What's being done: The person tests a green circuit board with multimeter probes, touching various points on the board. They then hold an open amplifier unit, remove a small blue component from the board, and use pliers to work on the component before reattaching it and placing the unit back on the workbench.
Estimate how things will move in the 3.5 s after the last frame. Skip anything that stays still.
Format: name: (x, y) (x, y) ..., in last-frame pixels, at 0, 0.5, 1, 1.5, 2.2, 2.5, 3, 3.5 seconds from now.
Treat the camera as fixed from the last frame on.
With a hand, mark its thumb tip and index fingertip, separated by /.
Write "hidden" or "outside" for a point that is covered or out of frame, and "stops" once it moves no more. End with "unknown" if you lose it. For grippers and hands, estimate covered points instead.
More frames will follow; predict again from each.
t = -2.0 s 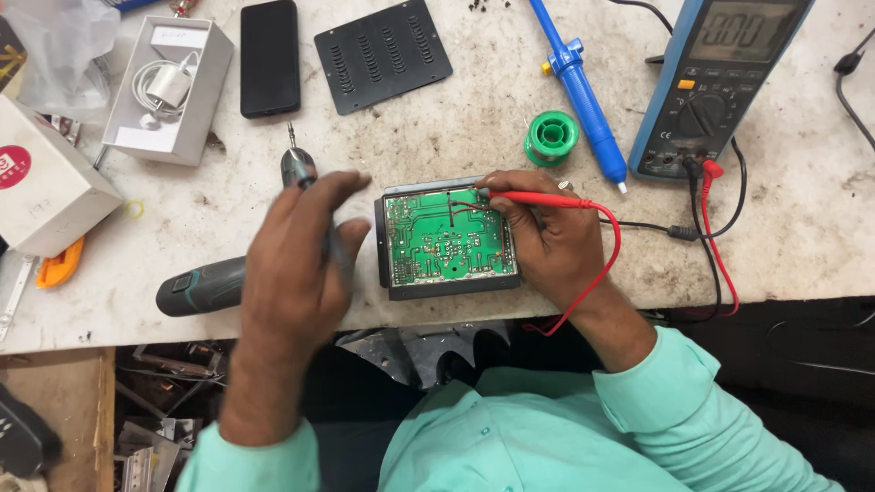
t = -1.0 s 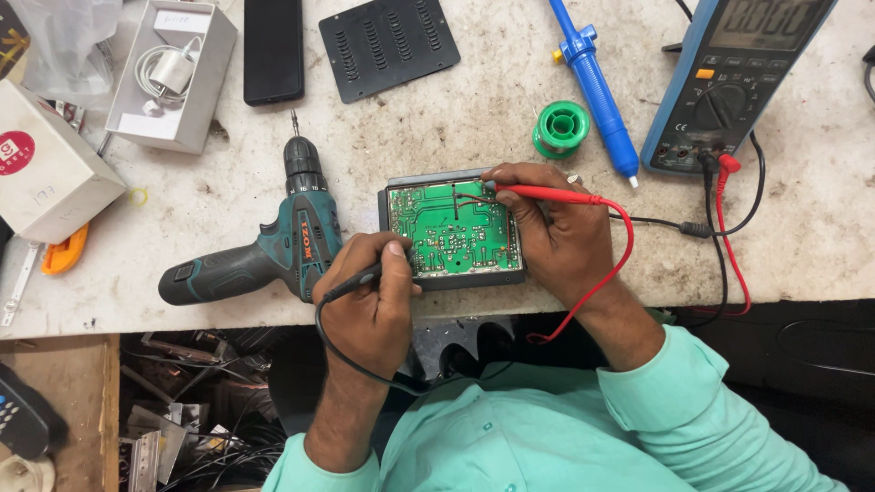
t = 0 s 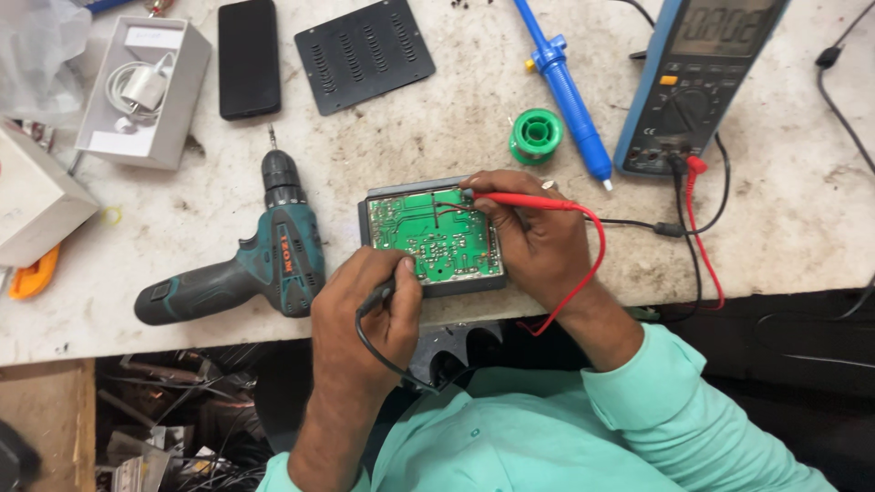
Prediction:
black multimeter probe: (377, 295) (373, 294) (365, 288) (413, 284) (451, 278) (453, 274) (489, 252) (481, 268)
black DC power cable with barrel plug: (669, 230) (671, 230) (670, 233) (667, 230) (669, 233) (669, 234) (669, 241) (670, 260)
left hand: (407, 266)/(406, 264) (407, 266)/(409, 265) (403, 258)/(406, 256) (449, 258)/(454, 256) (470, 266)/(462, 264) (472, 267)/(462, 262) (484, 266)/(468, 269) (484, 288)/(468, 273)

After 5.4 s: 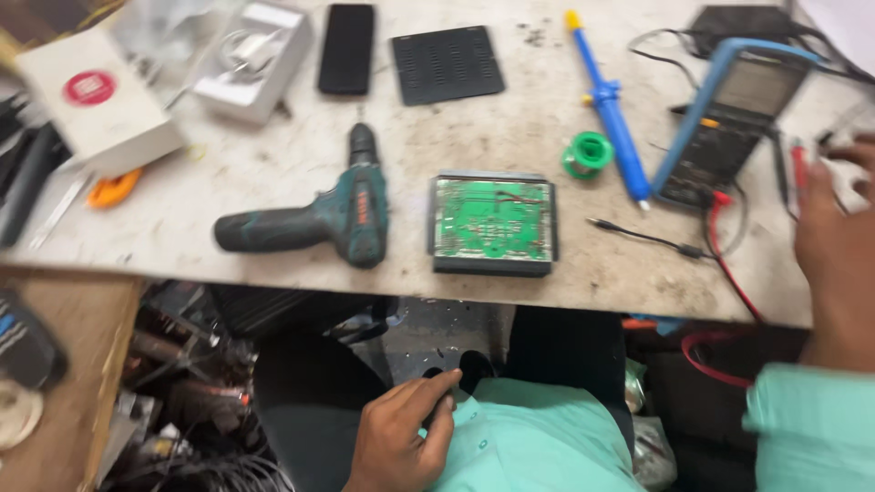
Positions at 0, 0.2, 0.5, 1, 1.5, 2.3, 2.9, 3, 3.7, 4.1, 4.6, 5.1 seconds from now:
open black amplifier unit with green circuit board: (492, 223) (492, 223) (472, 213) (474, 205) (566, 283) (530, 368) (528, 367) (528, 365) (576, 343) (559, 396) (557, 402) (560, 346)
small blue push switch with red tip: hidden hidden outside outside (183, 425) (501, 396) (513, 372) (515, 375) (491, 405) (480, 418) (487, 427) (527, 406)
left hand: (448, 402)/(457, 372) (440, 405)/(441, 372) (330, 437)/(318, 417) outside (178, 443)/(167, 412) (484, 414)/(478, 385) (493, 401)/(505, 374) (494, 400)/(504, 374) (449, 392)/(460, 374) (504, 419)/(491, 351) (511, 426)/(506, 353) (514, 396)/(502, 364)
right hand: (791, 182)/(823, 168) (622, 250)/(639, 226) (484, 265)/(491, 239) (480, 256)/(496, 223) (579, 222)/(513, 233) (596, 314)/(509, 321) (597, 323)/(518, 325) (590, 323)/(516, 327) (652, 312)/(499, 280) (617, 450)/(498, 312) (617, 450)/(503, 326) (617, 303)/(528, 291)

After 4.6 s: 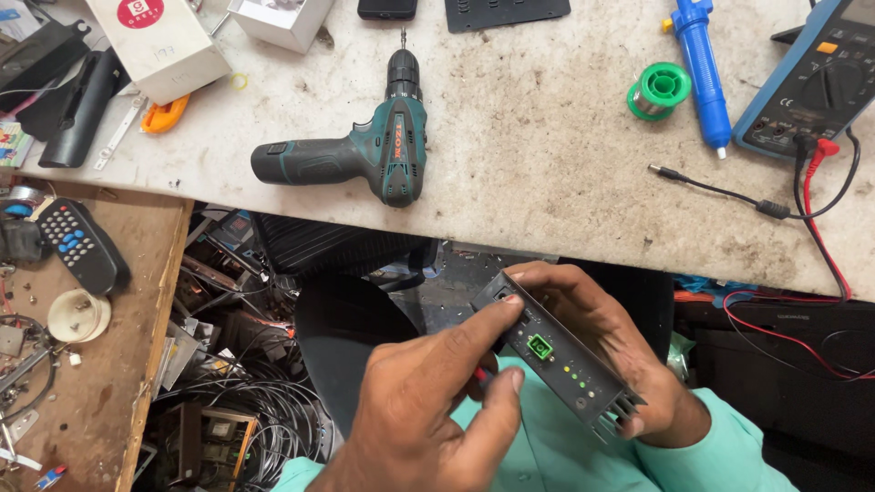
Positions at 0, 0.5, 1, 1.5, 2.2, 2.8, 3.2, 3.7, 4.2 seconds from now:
open black amplifier unit with green circuit board: (561, 355) (577, 303) (573, 322) (560, 320) (564, 323) (564, 319) (567, 319) (563, 326) (562, 327)
small blue push switch with red tip: (481, 374) (527, 360) (572, 345) (563, 323) (571, 333) (555, 327) (557, 324) (575, 315) (573, 312)
left hand: (513, 379)/(514, 301) (521, 349)/(510, 313) (556, 366)/(563, 330) (544, 345)/(550, 312) (553, 353)/(553, 319) (536, 336)/(533, 326) (543, 336)/(536, 316) (560, 346)/(566, 311) (561, 342)/(571, 307)
right hand: (630, 418)/(523, 279) (659, 264)/(557, 245) (658, 282)/(577, 273) (646, 291)/(558, 292) (654, 293)/(560, 288) (656, 286)/(567, 281) (655, 292)/(563, 291) (649, 299)/(562, 291) (641, 303)/(559, 296)

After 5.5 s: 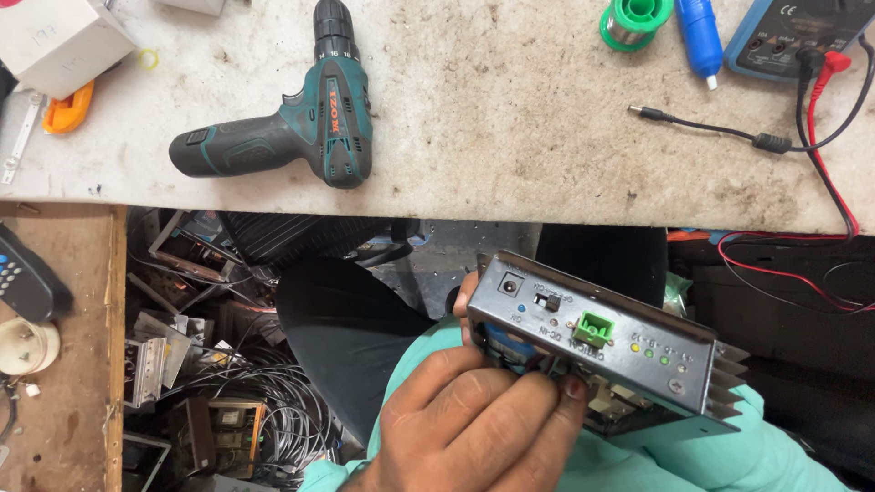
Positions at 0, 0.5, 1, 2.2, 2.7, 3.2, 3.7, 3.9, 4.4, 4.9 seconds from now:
open black amplifier unit with green circuit board: (604, 342) (606, 336) (606, 330) (597, 330) (578, 322) (618, 347) (541, 312) (542, 308) (533, 312) (535, 303)
small blue push switch with red tip: hidden hidden hidden hidden hidden hidden (521, 296) (512, 294) (500, 306) (539, 276)
left hand: (563, 402)/(578, 395) (559, 397)/(573, 380) (552, 392)/(565, 364) (542, 378)/(550, 360) (528, 378)/(542, 336) (548, 375)/(567, 374) (517, 323)/(514, 291) (509, 311)/(507, 290) (495, 328)/(495, 286) (278, 368)/(265, 338)
right hand: (612, 297)/(520, 283) (559, 292)/(478, 288) (564, 311)/(487, 284) (615, 290)/(530, 276) (669, 315)/(587, 291) (657, 304)/(566, 288) (628, 276)/(545, 273) (602, 262)/(524, 270) (591, 259)/(513, 265) (578, 217)/(430, 227)

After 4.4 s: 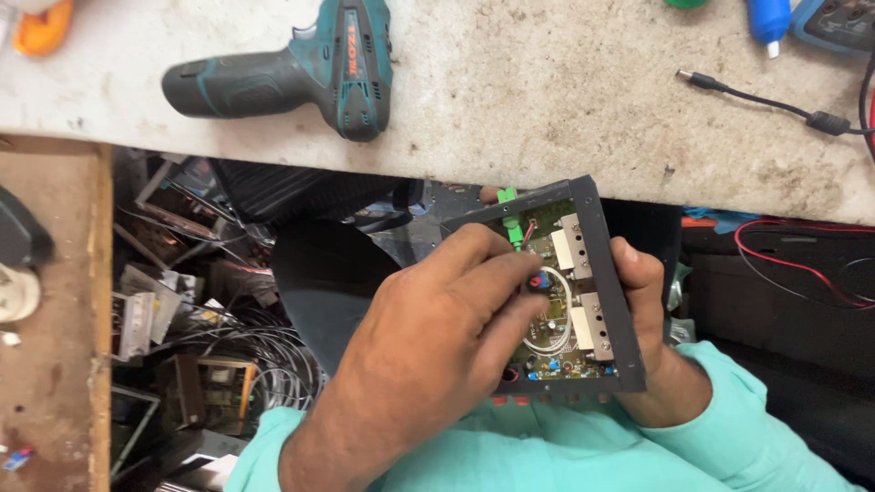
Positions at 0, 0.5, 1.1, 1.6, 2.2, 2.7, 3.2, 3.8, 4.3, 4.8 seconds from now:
open black amplifier unit with green circuit board: (555, 290) (577, 280) (494, 282) (524, 254) (545, 276) (554, 265) (552, 264) (549, 272) stops
small blue push switch with red tip: (539, 282) (584, 252) (528, 266) (545, 231) (550, 265) (555, 256) (555, 255) (553, 268) stops
small blue push switch with red tip: (19, 458) (19, 458) outside outside (455, 320) (542, 282) (555, 275) (571, 283) stops
left hand: (531, 305)/(534, 259) (281, 332)/(267, 300) outside outside (431, 333)/(427, 304) (507, 294)/(506, 277) (520, 292)/(520, 272) (544, 336)/(562, 289) (551, 344)/(562, 288) (551, 343)/(563, 285)
right hand: (624, 237)/(538, 238) (634, 188)/(463, 188) (555, 205)/(403, 197) (584, 190)/(451, 177) (654, 221)/(504, 166) (651, 218)/(565, 215) (651, 217)/(547, 205) (659, 230)/(564, 226) (663, 238)/(541, 201) (661, 234)/(546, 205)

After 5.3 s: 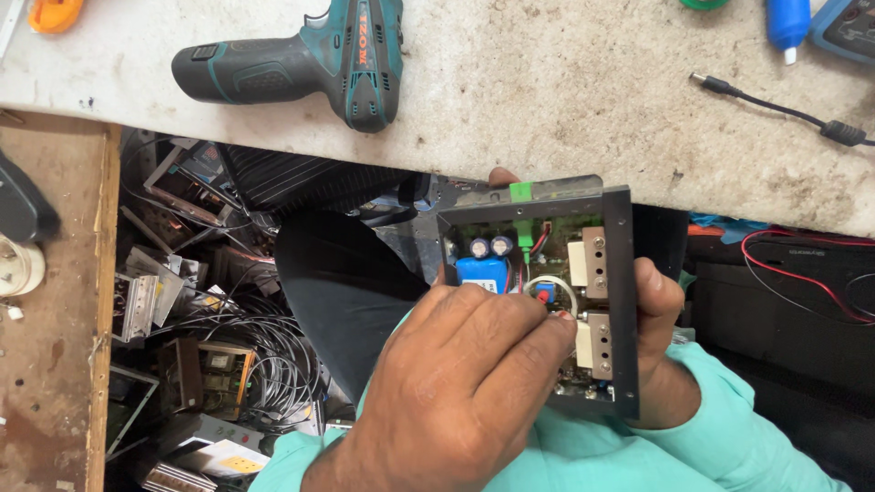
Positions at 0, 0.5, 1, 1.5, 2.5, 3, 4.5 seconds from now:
open black amplifier unit with green circuit board: (543, 294) (572, 312) (603, 338) (587, 332) (582, 323) (615, 323) (612, 332)
small blue push switch with red tip: (544, 292) (565, 321) (588, 364) (569, 355) (567, 333) (581, 347) (577, 360)
small blue push switch with red tip: (563, 316) (580, 339) (584, 390) (564, 379) hidden hidden hidden
left hand: (551, 362)/(569, 318) (555, 396)/(584, 353) (579, 408)/(576, 405) (557, 390)/(553, 377) (555, 380)/(558, 348) (537, 398)/(555, 364) (507, 411)/(516, 353)
right hand: (658, 260)/(550, 231) (700, 310)/(541, 212) (707, 300)/(506, 203) (701, 300)/(532, 198) (711, 316)/(593, 276) (663, 256)/(537, 203) (628, 269)/(563, 207)

